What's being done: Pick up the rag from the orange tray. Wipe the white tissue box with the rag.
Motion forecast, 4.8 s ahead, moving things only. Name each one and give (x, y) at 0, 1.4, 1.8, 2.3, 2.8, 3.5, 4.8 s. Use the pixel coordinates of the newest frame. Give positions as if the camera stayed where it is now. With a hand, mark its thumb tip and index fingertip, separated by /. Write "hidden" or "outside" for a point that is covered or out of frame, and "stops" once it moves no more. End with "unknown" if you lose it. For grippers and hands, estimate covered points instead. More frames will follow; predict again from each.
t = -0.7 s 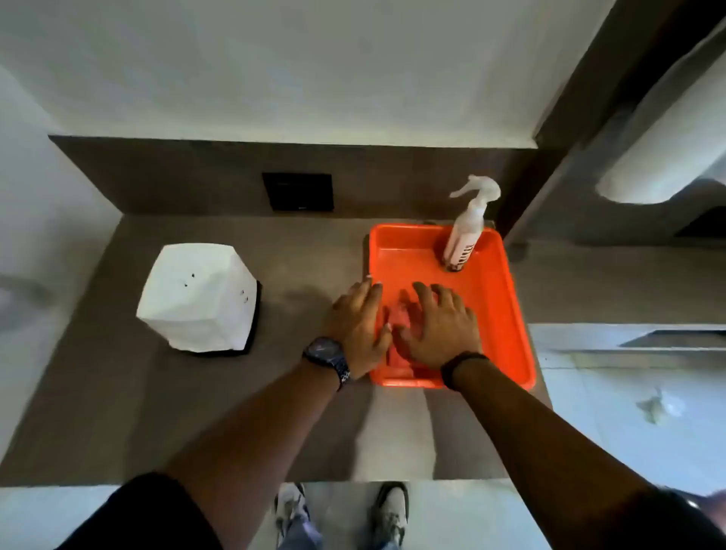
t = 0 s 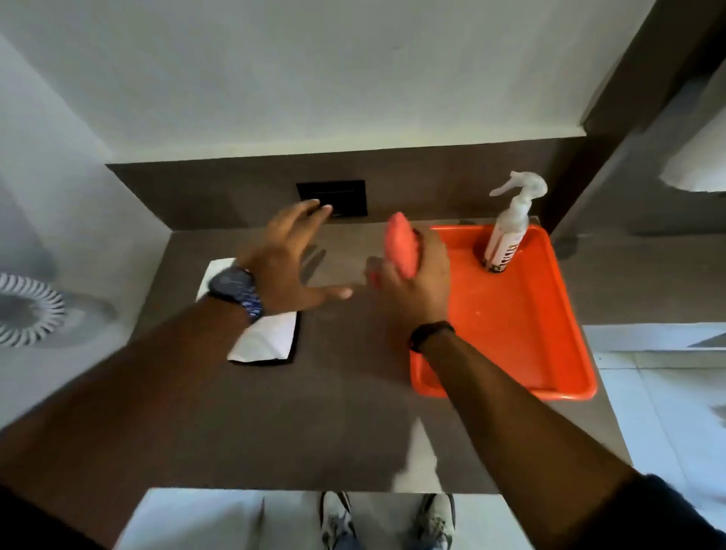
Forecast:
red-orange rag: (399, 246) (281, 294) (283, 294) (221, 267) (228, 296) (230, 292) (339, 274)
white tissue box: (252, 318) (246, 311) (248, 312) (230, 318) (229, 320) (233, 319) (249, 297)
left hand: (353, 294)/(326, 208) (257, 349)/(263, 260) (258, 348)/(259, 259) (223, 353)/(215, 252) (236, 343)/(240, 258) (237, 341)/(228, 257) (285, 269)/(242, 232)
right hand: (378, 265)/(398, 235) (272, 295)/(289, 275) (271, 294)/(281, 289) (212, 281)/(227, 253) (219, 318)/(219, 284) (223, 309)/(223, 282) (339, 250)/(336, 246)

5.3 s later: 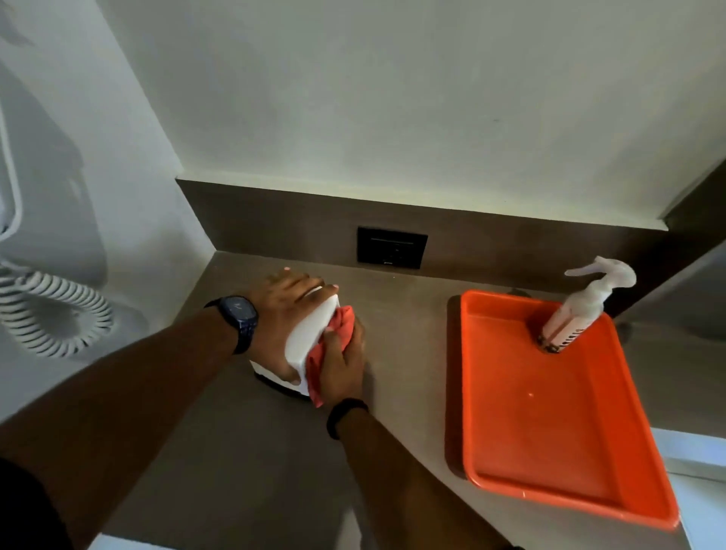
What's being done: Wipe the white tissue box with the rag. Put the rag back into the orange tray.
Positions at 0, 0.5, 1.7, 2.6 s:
red-orange rag: (331, 344) (329, 340) (333, 344) (506, 384)
left hand: (300, 381)/(334, 286) (306, 376)/(330, 281) (306, 378)/(330, 285) (473, 397)/(467, 343)
right hand: (327, 330)/(341, 307) (330, 325)/(338, 305) (349, 311)/(329, 310) (480, 390)/(493, 362)

